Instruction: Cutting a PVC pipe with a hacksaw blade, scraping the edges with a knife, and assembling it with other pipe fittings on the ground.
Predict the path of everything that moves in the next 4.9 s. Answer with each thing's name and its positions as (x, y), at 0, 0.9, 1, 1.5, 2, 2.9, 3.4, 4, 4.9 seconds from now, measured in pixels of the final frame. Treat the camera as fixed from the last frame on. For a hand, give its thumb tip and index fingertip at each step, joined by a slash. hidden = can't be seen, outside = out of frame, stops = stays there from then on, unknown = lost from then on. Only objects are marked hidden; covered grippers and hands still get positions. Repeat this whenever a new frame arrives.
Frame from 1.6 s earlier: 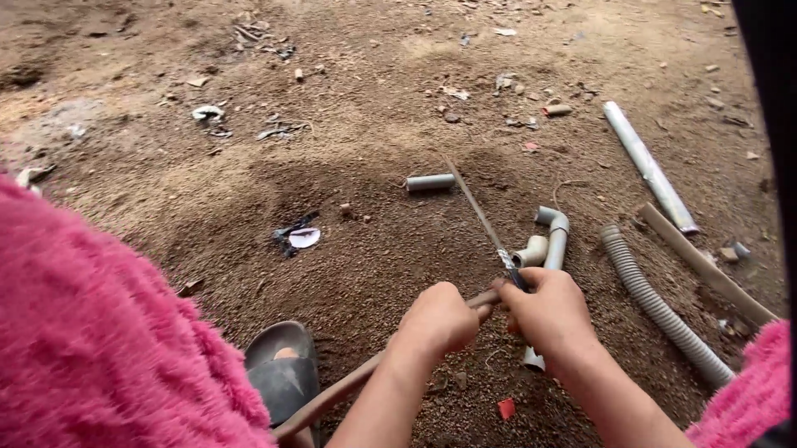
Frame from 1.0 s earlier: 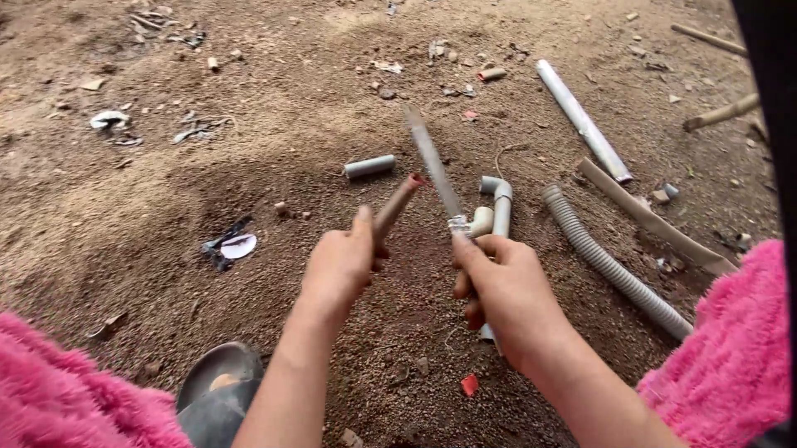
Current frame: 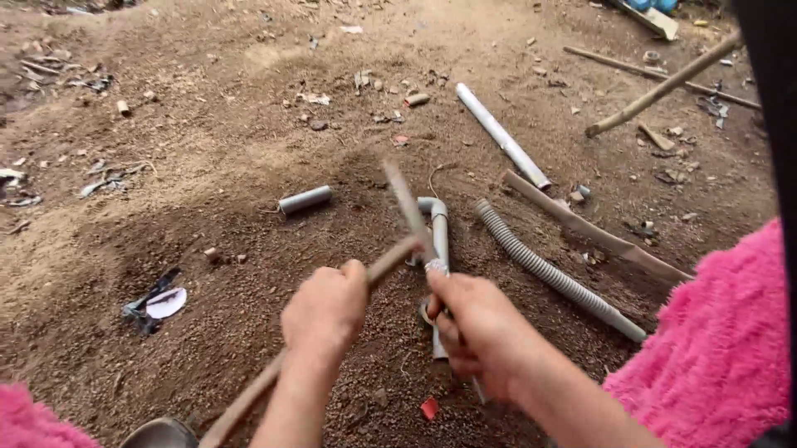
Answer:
hacksaw blade with taped handle: (426, 246) (416, 264) (404, 276) (434, 240) (420, 274) (423, 272) (435, 248) (397, 277) (389, 302)
long brown hose with red end: (268, 380) (372, 262) (355, 252) (295, 391) (280, 393) (280, 378) (293, 388) (256, 382) (232, 392)
left hand: (351, 262)/(364, 307) (332, 264)/(349, 304) (315, 256)/(339, 296) (357, 270)/(374, 314) (334, 267)/(355, 309) (331, 254)/(357, 306) (351, 261)/(371, 317) (304, 245)/(338, 294) (284, 253)/(311, 290)
right hand: (436, 272)/(432, 312) (426, 289)/(414, 332) (411, 305)/(405, 348) (436, 269)/(423, 304) (450, 270)/(439, 298) (432, 297)/(422, 332) (438, 262)/(428, 287) (402, 302)/(383, 348) (401, 329)/(392, 379)

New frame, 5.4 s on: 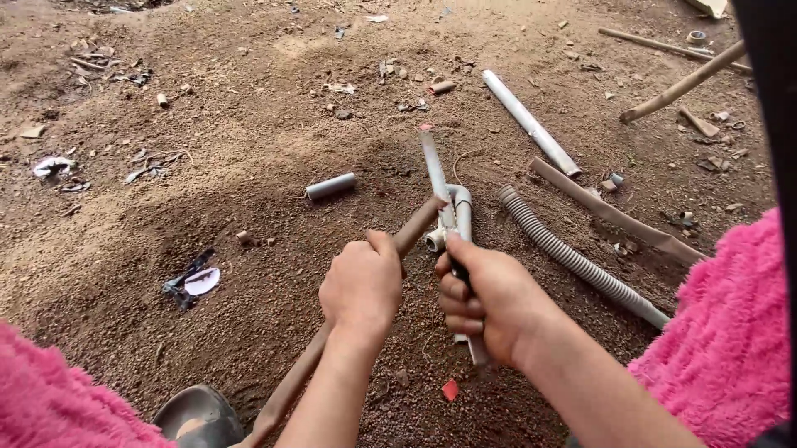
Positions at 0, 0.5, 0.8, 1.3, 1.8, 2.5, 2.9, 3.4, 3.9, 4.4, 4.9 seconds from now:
hacksaw blade with taped handle: (447, 218) (486, 182) (471, 223) (456, 225) (498, 194) (467, 224) (449, 219) (458, 244) (418, 265) (404, 254) (403, 273)
long brown hose with red end: (305, 363) (286, 382) (275, 397) (292, 375) (298, 375) (296, 357) (277, 347) (255, 335) (226, 365) (250, 364) (272, 368)
left hand: (376, 234)/(384, 266) (379, 234)/(394, 269) (393, 248)/(407, 290) (389, 238)/(399, 274) (400, 247)/(405, 283) (387, 246)/(390, 288) (362, 242)/(368, 279) (338, 197)/(350, 240) (322, 217)/(348, 263) (335, 228)/(342, 281) (338, 246)/(353, 290)
right hand: (458, 235)/(443, 267) (484, 180)/(469, 227) (469, 196)/(460, 218) (449, 213)/(448, 219) (451, 211)/(460, 251) (443, 247)/(444, 256) (428, 240)/(431, 247) (445, 245)/(447, 268) (462, 342)/(460, 309) (450, 304)/(442, 294) (444, 328)/(443, 314)

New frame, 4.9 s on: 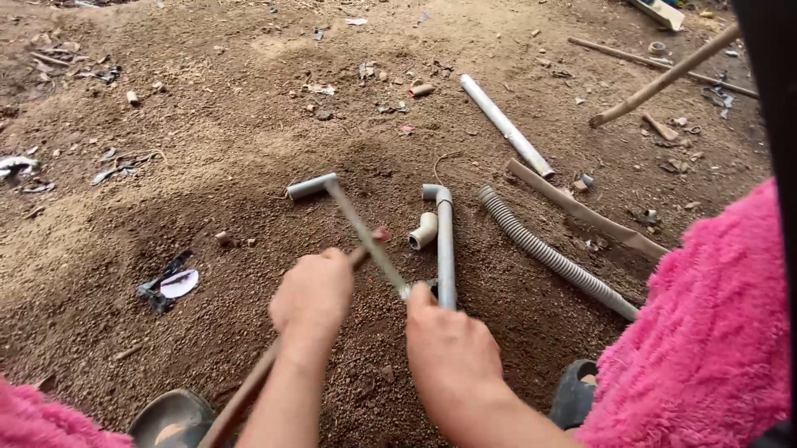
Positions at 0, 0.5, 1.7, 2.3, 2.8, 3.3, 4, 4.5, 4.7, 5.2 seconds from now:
long brown hose with red end: (259, 371) (275, 384) (342, 245) (349, 252) (262, 379) (260, 373) (279, 376) (274, 371) (320, 243) (337, 246)
left hand: (327, 249)/(341, 293) (376, 251)/(358, 289) (305, 246)/(332, 286) (324, 246)/(357, 292) (319, 242)/(352, 285) (306, 241)/(342, 284) (326, 244)/(346, 294) (310, 240)/(335, 281) (285, 240)/(319, 284) (305, 243)/(329, 287)
right hand: (432, 329)/(431, 315) (437, 317)/(433, 307) (435, 350)/(433, 301) (424, 324)/(425, 308) (421, 326)/(426, 332) (424, 313)/(432, 331) (441, 305)/(428, 305) (431, 315)/(420, 269) (414, 314)/(421, 307) (412, 306)/(410, 323)

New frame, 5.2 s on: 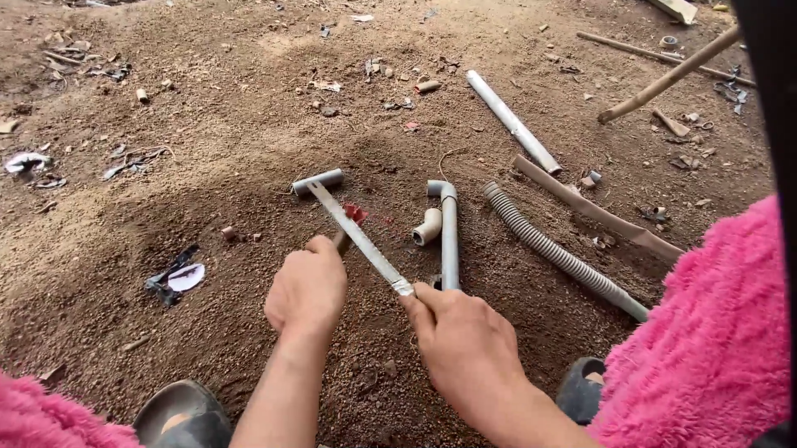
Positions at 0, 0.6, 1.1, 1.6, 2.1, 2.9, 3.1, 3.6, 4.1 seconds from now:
hacksaw blade with taped handle: (390, 273) (380, 271) (398, 261) (446, 216) (401, 250) (361, 246) (376, 241) (388, 232) hidden
long brown hose with red end: (340, 241) (320, 232) (252, 368) (280, 376) (276, 376) (284, 382) (287, 382) (311, 379) (298, 383)
left hand: (308, 239)/(331, 283) (286, 235)/(311, 275) (293, 236)/(321, 280) (331, 247)/(353, 297) (326, 249)/(346, 301) (343, 258)/(357, 309) (346, 258)/(360, 310) (365, 258)/(380, 308) (360, 267)/(371, 320)
right hand: (414, 301)/(412, 318) (398, 304)/(395, 314) (408, 291)/(418, 292) (455, 248)/(450, 261) (415, 277)/(425, 290) (386, 273)/(400, 224) (397, 267)/(393, 243) (415, 271)/(407, 248) (521, 173)/(530, 165)

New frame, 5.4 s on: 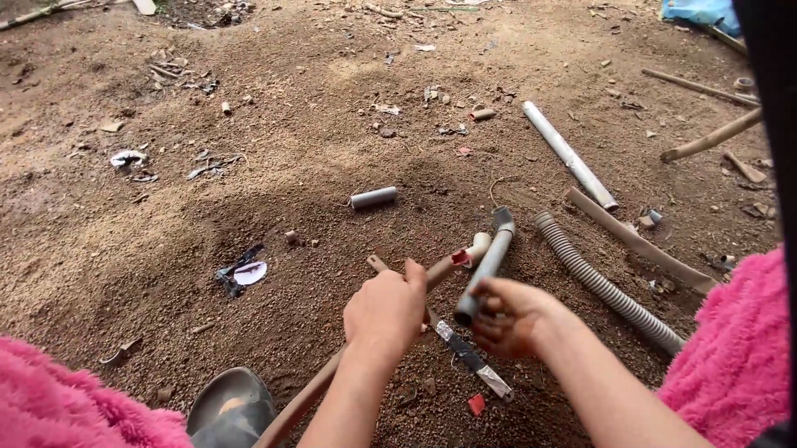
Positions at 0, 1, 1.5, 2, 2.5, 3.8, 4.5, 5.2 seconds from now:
long brown hose with red end: (314, 388) (342, 399) (345, 396) (312, 394) (320, 392) (313, 409) (331, 402) (339, 388)
grey PVC pipe with elbow: (488, 265) (610, 210) (614, 265) (618, 261) (575, 275) (616, 248) (618, 261) (616, 267)
left hand: (409, 260)/(415, 318) (440, 302)/(439, 349) (435, 306)/(437, 360) (423, 295)/(424, 345) (422, 293)/(424, 342) (494, 331)/(480, 346) (497, 335)/(482, 334) (492, 331)/(485, 336)
right hand: (478, 288)/(470, 300) (564, 206)/(537, 256) (548, 252)/(530, 258) (525, 250)/(509, 241) (521, 257)/(508, 253) (537, 247)/(530, 258) (541, 259)/(533, 266) (537, 266)/(535, 268)

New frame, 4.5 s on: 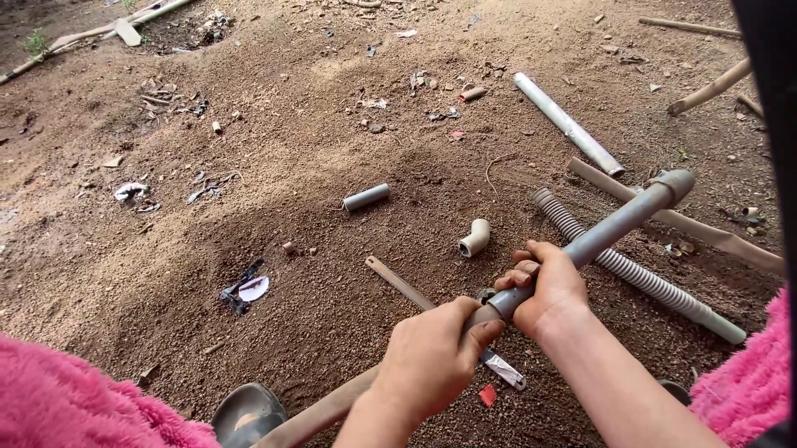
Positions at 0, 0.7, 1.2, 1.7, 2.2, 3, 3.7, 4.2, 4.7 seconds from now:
long brown hose with red end: (330, 409) (337, 395) (314, 413) (327, 406) (328, 392) (309, 412) (365, 366) (176, 359) (228, 267)
grey PVC pipe with elbow: (595, 240) (595, 246) (588, 245) (589, 259) (556, 234) (538, 307) (537, 323) (522, 341) (543, 392)
left hand: (491, 327)/(478, 327) (486, 323)/(481, 328) (490, 339)/(481, 343) (493, 341)/(476, 340) (447, 333)/(449, 331) (462, 361)/(448, 349) (326, 342)/(354, 363) (281, 327)/(256, 339) (282, 282)/(298, 284)
right hand: (537, 242)/(529, 250) (533, 249)/(531, 253) (526, 255)/(527, 257) (536, 261)/(526, 267) (501, 245)/(487, 256) (498, 323)/(487, 310) (468, 354)/(456, 342) (450, 359)/(427, 351) (404, 392)/(411, 371)

